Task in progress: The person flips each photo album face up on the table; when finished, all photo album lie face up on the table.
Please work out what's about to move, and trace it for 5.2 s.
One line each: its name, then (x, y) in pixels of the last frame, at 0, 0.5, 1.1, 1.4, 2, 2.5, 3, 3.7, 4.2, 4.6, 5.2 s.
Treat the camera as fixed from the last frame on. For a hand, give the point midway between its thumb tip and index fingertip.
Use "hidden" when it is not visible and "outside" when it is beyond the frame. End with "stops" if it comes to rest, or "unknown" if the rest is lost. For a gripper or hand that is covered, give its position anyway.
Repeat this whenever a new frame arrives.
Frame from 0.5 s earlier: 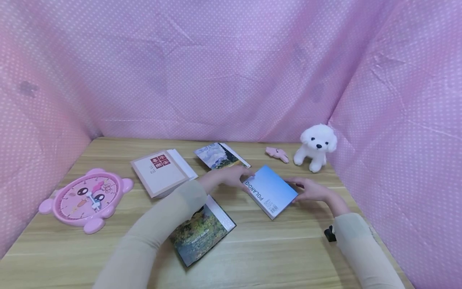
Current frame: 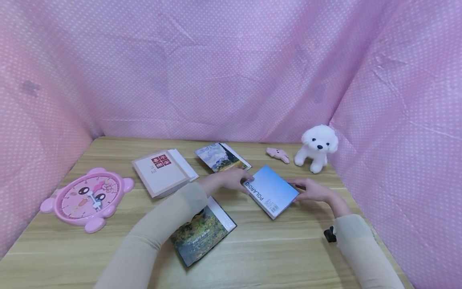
blue Polaroid photo album: (271, 192) (268, 191) (265, 189) (264, 188) (267, 184) (269, 185) (265, 190) (261, 194) (258, 199) stops
left hand: (251, 187) (249, 182) (248, 174) (247, 172) (248, 167) (248, 173) (243, 180) (241, 181) (238, 184) (237, 188) (233, 197)
right hand: (289, 192) (286, 187) (284, 183) (281, 184) (280, 186) (279, 192) (274, 201) (269, 207) (263, 211) (262, 213) (259, 215)

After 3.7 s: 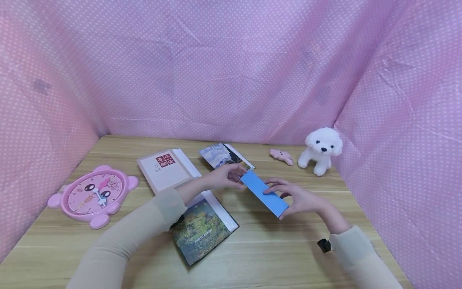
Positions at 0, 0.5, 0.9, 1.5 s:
left hand: (244, 181) (241, 185) (240, 189) (236, 197)
right hand: (272, 208) (266, 212) (264, 214) (262, 216)

